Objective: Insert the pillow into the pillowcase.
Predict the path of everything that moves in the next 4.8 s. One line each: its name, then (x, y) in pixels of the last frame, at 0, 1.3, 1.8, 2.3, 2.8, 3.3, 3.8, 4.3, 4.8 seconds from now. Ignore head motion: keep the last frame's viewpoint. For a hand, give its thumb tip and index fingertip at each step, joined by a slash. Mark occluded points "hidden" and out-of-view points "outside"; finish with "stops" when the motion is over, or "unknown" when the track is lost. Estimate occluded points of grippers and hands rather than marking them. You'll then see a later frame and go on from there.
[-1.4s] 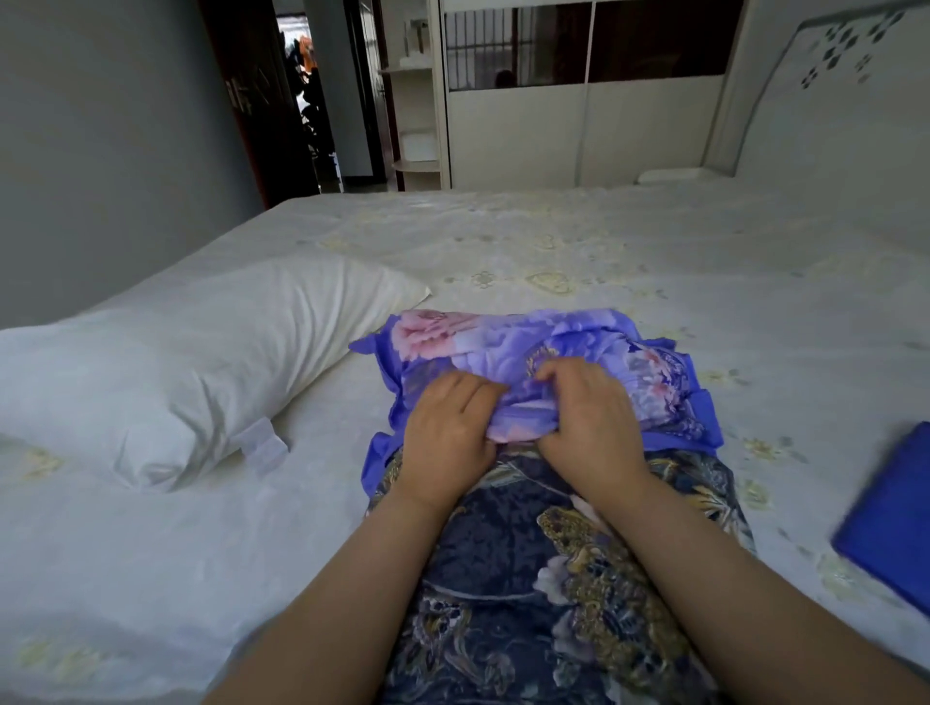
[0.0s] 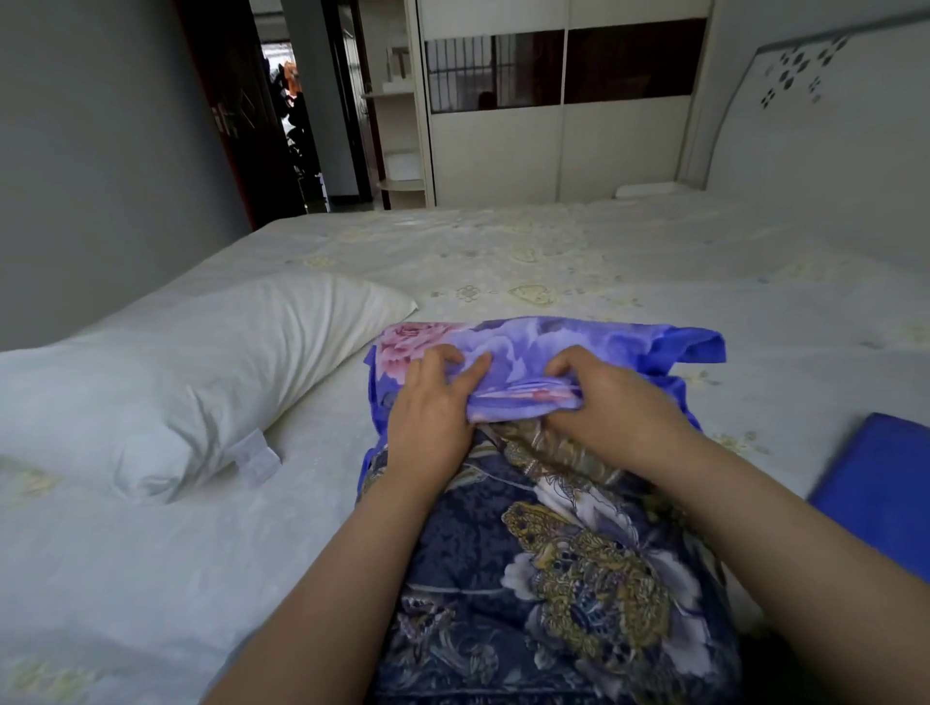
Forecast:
purple floral pillowcase: (526, 363) (522, 370) (536, 346) (453, 385) (495, 384) (489, 340) (491, 349) (496, 361) (511, 360)
dark paisley pillow: (538, 545) (538, 550) (521, 552) (533, 558) (539, 549) (526, 522) (531, 533) (532, 531) (503, 519)
left hand: (469, 402)/(482, 355) (486, 408)/(489, 375) (448, 418)/(439, 418) (476, 449)/(451, 437) (484, 405)/(457, 400) (469, 359)/(457, 356) (454, 373)/(459, 383) (442, 371)/(438, 396) (469, 302)/(453, 299)
right hand: (542, 408)/(545, 375) (574, 411)/(542, 385) (490, 423)/(454, 378) (470, 386)/(462, 378) (451, 333)/(484, 347) (509, 261)/(515, 260) (497, 366)/(513, 347) (557, 366)/(570, 356) (571, 360)/(564, 379)

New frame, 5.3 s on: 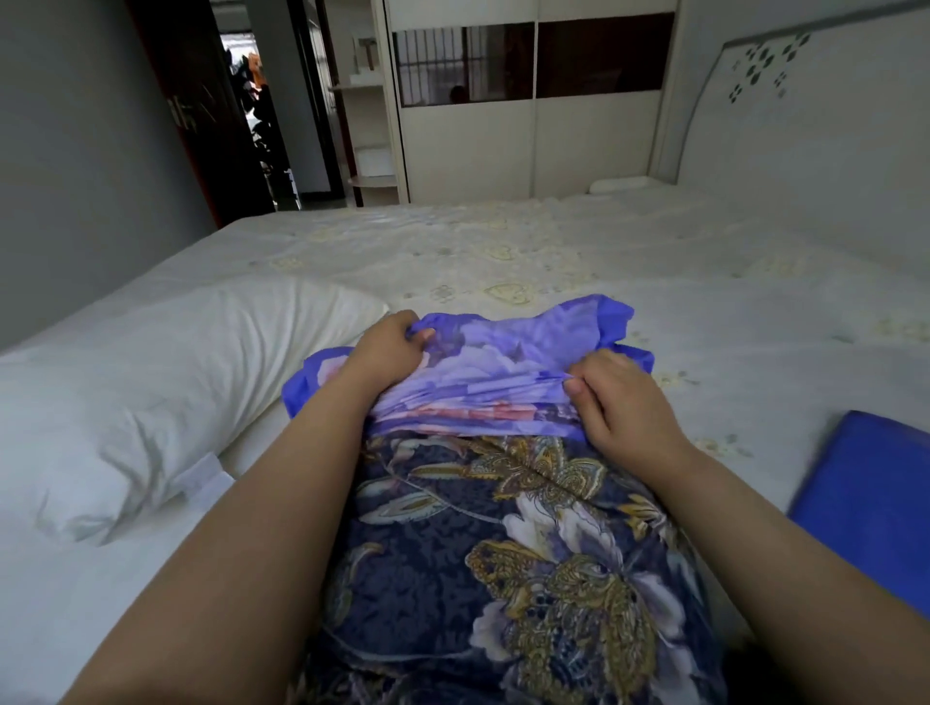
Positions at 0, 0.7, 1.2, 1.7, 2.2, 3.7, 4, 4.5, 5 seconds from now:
purple floral pillowcase: (487, 372) (482, 360) (482, 366) (405, 359) (438, 373) (484, 367) (509, 346) (499, 367) (497, 400)
dark paisley pillow: (501, 545) (483, 538) (482, 538) (439, 550) (462, 558) (491, 553) (494, 548) (501, 585) (522, 629)
left hand: (424, 331)/(412, 344) (456, 302)/(449, 309) (521, 319)/(493, 337) (353, 242)/(338, 256) (429, 333)/(406, 341) (335, 397)/(336, 404) (359, 429)/(349, 451) (438, 455)/(447, 416) (499, 516)/(481, 507)
right hand: (571, 374)/(578, 389) (557, 409)/(553, 408) (565, 406)/(586, 382) (482, 474)/(520, 481) (498, 423)/(484, 398) (477, 295)/(510, 302) (523, 262)/(565, 270) (487, 280)/(510, 273) (595, 351)/(612, 393)

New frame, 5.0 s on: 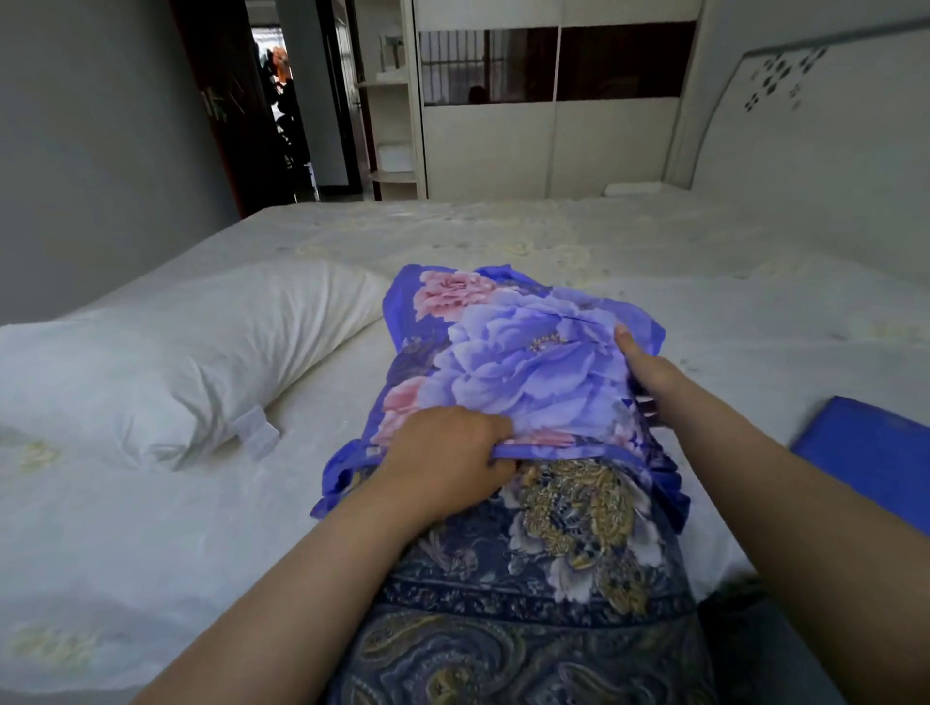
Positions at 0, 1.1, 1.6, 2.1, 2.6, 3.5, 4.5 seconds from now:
purple floral pillowcase: (516, 363) (503, 362) (509, 372) (453, 225) (405, 402) (400, 410) (501, 412)
dark paisley pillow: (530, 552) (524, 566) (521, 568) (634, 467) (630, 487) (660, 441) (656, 538)
left hand: (517, 447)/(502, 441) (563, 473)/(582, 456) (489, 411)/(471, 424) (448, 350)/(402, 312) (375, 363)/(355, 346) (497, 396)/(484, 419) (460, 429)/(472, 416)
right hand: (603, 327)/(617, 369) (598, 249)/(605, 271) (584, 406)/(588, 427) (517, 222)/(530, 198) (427, 415)/(444, 386) (512, 375)/(549, 345) (668, 394)/(744, 401)

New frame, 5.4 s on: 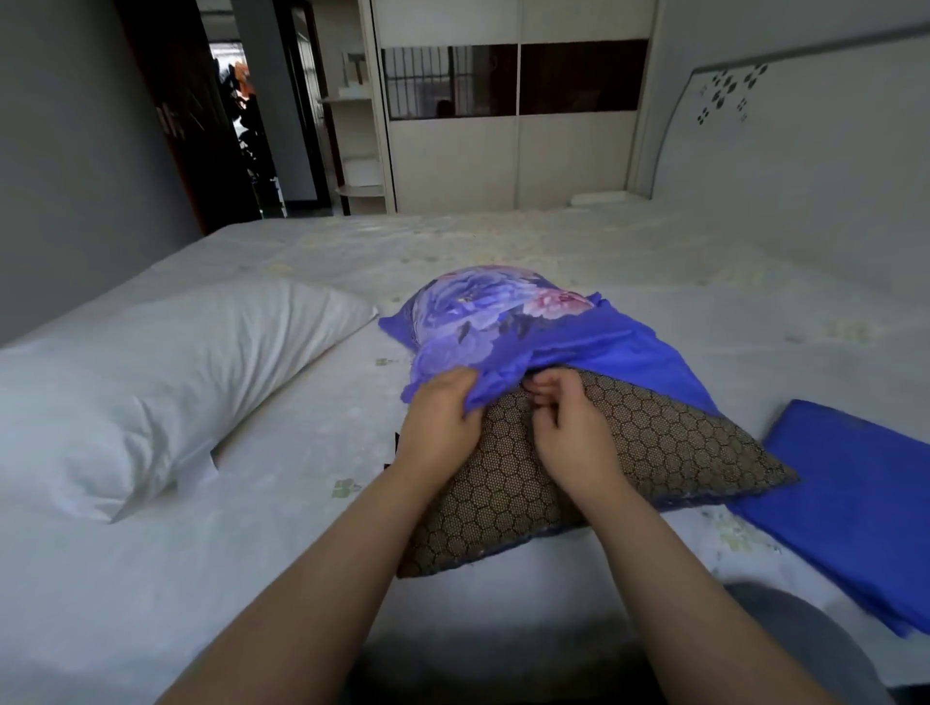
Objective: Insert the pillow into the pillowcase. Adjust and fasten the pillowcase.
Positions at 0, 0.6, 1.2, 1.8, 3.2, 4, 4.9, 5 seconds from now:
purple floral pillowcase: (523, 331) (501, 403) (522, 390) (486, 381) (519, 409) (761, 443) (632, 343) (627, 357)
dark paisley pillow: (538, 443) (699, 461) (539, 504) (524, 504) (594, 594) (737, 316) (619, 396) (645, 420)
left hand: (484, 399)/(479, 392) (512, 581)/(486, 545) (388, 493)/(395, 461) (449, 485)/(434, 388) (538, 547)/(548, 550) (672, 589)/(684, 518) (469, 413)/(480, 425) (450, 375)/(483, 395)
right hand: (541, 409)/(535, 388) (666, 384)/(623, 388) (700, 466)/(766, 460) (601, 444)/(614, 468) (596, 517)/(606, 534) (592, 591)/(608, 549) (609, 453)/(613, 466) (624, 429)/(615, 448)

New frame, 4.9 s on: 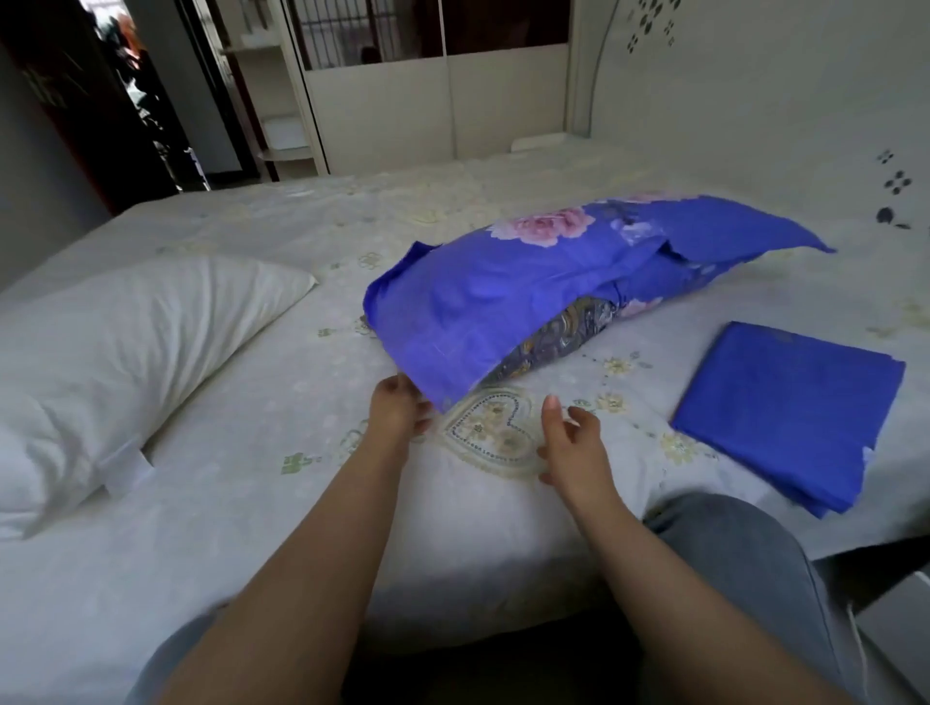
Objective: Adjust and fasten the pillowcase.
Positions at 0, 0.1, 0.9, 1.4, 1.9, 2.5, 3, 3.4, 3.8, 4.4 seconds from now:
purple floral pillowcase: (567, 276) (563, 290) (490, 343) (501, 341) (484, 353) (489, 343) (385, 317) (298, 383) (309, 264) (308, 264)
dark paisley pillow: (559, 331) (585, 351) (317, 402) (286, 423) hidden hidden (449, 285) (375, 356) (363, 382) (350, 366)
left hand: (413, 368)/(425, 379) (385, 332)/(424, 349) (411, 430)/(393, 436) (365, 357)/(341, 335) (326, 432)/(298, 354) (378, 421)/(366, 403) (500, 449)/(529, 457) (340, 466)/(235, 412) (317, 444)/(270, 355) (284, 442)/(245, 399)
right hand: (550, 386)/(559, 400) (563, 362)/(560, 383) (550, 380)/(548, 375) (505, 392)/(506, 339) (509, 433)/(574, 367) (541, 421)/(578, 368) (432, 344)/(406, 305) (306, 410)/(294, 357) (465, 380)/(518, 382) (442, 376)/(446, 344)

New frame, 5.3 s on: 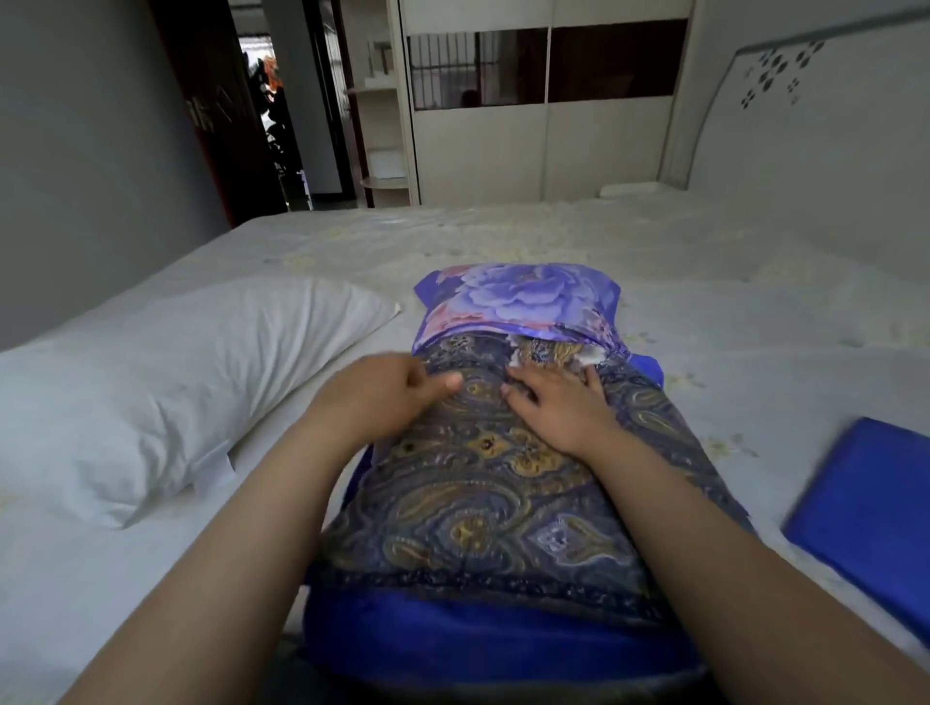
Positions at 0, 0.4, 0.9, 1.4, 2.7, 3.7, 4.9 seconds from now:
purple floral pillowcase: (520, 305) (526, 303) (505, 313) (531, 313) (526, 312) (494, 340) (502, 314)
dark paisley pillow: (516, 451) (529, 451) (529, 471) (543, 483) (539, 453) (549, 527) (503, 435)
left hand: (463, 370)/(427, 389) (485, 349)/(477, 350) (469, 372)/(479, 370) (535, 388)/(496, 384) (444, 356)/(445, 368) (517, 460)/(471, 472) (409, 393)/(421, 385)
right hand: (505, 388)/(507, 366) (527, 392)/(536, 375) (590, 349)/(598, 329) (654, 415)/(657, 379) (631, 357)/(629, 365) (685, 438)/(689, 433) (520, 405)/(534, 354)

